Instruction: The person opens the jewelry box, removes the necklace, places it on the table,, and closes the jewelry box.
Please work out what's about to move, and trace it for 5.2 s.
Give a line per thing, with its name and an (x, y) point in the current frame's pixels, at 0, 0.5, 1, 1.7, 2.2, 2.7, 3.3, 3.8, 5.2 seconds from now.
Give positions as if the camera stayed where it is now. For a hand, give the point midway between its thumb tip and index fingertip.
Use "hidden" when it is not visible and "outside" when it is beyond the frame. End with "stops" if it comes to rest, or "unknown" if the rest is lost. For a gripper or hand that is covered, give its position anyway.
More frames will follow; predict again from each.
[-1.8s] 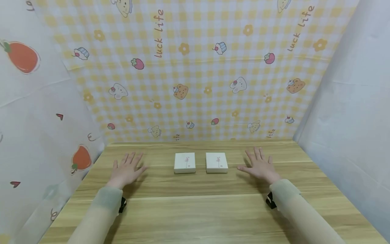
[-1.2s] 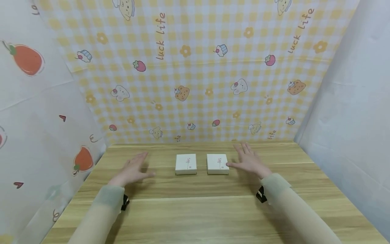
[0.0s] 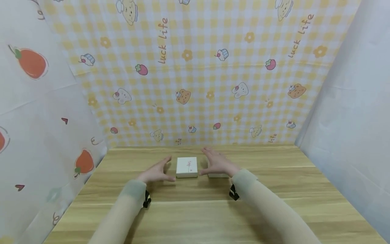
white jewelry box base: (186, 176) (186, 176) (187, 175) (186, 177) (185, 182) (184, 185) (185, 181) (185, 180) (184, 176)
right hand: (198, 161) (191, 163) (188, 165) (187, 168) (185, 173) (183, 175) (184, 171) (185, 170) (183, 165)

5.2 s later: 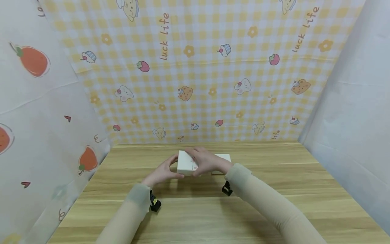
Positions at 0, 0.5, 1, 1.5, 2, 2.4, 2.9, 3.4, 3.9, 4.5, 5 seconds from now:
white jewelry box lid: (187, 162) (187, 161) (187, 159) (191, 154) (196, 155) (201, 157) (207, 167) (207, 180) (208, 186) (209, 189) (209, 190)
white jewelry box base: (187, 174) (187, 173) (188, 173) (187, 170) (186, 168) (183, 167) stops
left hand: (181, 165) (180, 166) (181, 166) (179, 165) (176, 164) (172, 164) (170, 164) (169, 165) (170, 166) stops
right hand: (185, 163) (185, 162) (185, 160) (189, 155) (194, 156) (200, 158) (205, 169) (206, 181) (207, 187) (206, 190) (206, 191)

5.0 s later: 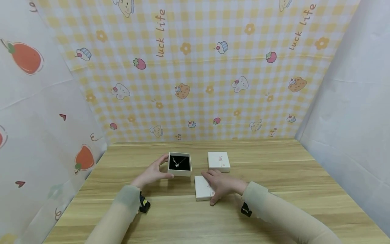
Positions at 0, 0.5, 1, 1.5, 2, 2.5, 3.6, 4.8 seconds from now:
white jewelry box base: (180, 168) (180, 168) (180, 167) (178, 170) (176, 175) (175, 180) (176, 185) (175, 186)
black square foam insert: (180, 163) (180, 162) (180, 162) (178, 166) (176, 171) (175, 177) (176, 180) (177, 180)
silver butterfly necklace: (177, 164) (177, 163) (177, 163) (176, 168) (174, 173) (174, 178) (174, 182) (175, 182)
left hand: (169, 166) (170, 165) (170, 165) (169, 169) (166, 175) (164, 178) (165, 172) (168, 178)
right hand: (203, 189) (196, 174) (185, 164) (182, 168) (179, 173) (179, 178) (179, 182) (179, 183)

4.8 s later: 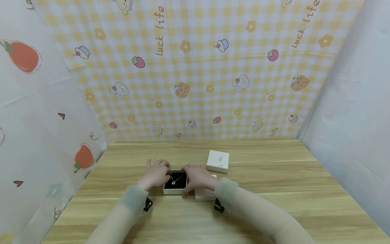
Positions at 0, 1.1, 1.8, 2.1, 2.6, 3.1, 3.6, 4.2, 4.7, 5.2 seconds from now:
black square foam insert: (176, 180) (176, 180) (177, 180) (177, 180) (177, 179) (178, 178) (176, 178) (176, 174) (176, 168) (177, 167)
silver butterfly necklace: (174, 182) (175, 182) (175, 181) (176, 181) (177, 181) (177, 180) (175, 180) (175, 175) (175, 169) (175, 167)
left hand: (168, 178) (166, 179) (169, 177) (169, 177) (169, 171) (167, 169) (167, 170) (166, 165) (167, 168) (169, 166)
right hand: (179, 183) (179, 184) (179, 184) (180, 184) (179, 183) (178, 178) (179, 173) (180, 167) (181, 163) (183, 161)

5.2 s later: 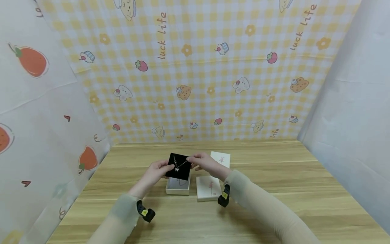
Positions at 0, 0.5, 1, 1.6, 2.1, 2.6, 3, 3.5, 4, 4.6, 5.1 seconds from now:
black square foam insert: (179, 167) (178, 163) (178, 163) (180, 168) (184, 172) (185, 176) (186, 178) stops
silver butterfly necklace: (177, 167) (177, 163) (177, 164) (179, 169) (182, 172) (183, 175) stops
left hand: (171, 166) (171, 163) (171, 165) (172, 170) (176, 173) (177, 177) (178, 179) (179, 180) (180, 180) (179, 182) (177, 183)
right hand: (185, 161) (184, 164) (173, 158) (178, 150) (183, 148) (183, 150) (184, 150) (184, 150) (186, 150) (187, 148) (188, 146)

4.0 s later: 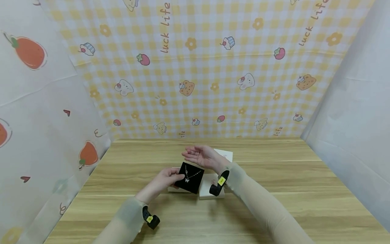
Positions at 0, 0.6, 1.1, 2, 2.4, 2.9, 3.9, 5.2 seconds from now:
silver butterfly necklace: (188, 176) (188, 175) (188, 174) (188, 174) (188, 174) (188, 173) (189, 168) (194, 155)
right hand: (188, 148) (189, 146) (190, 144) (193, 143) (193, 141) (193, 138) (190, 133) (191, 124)

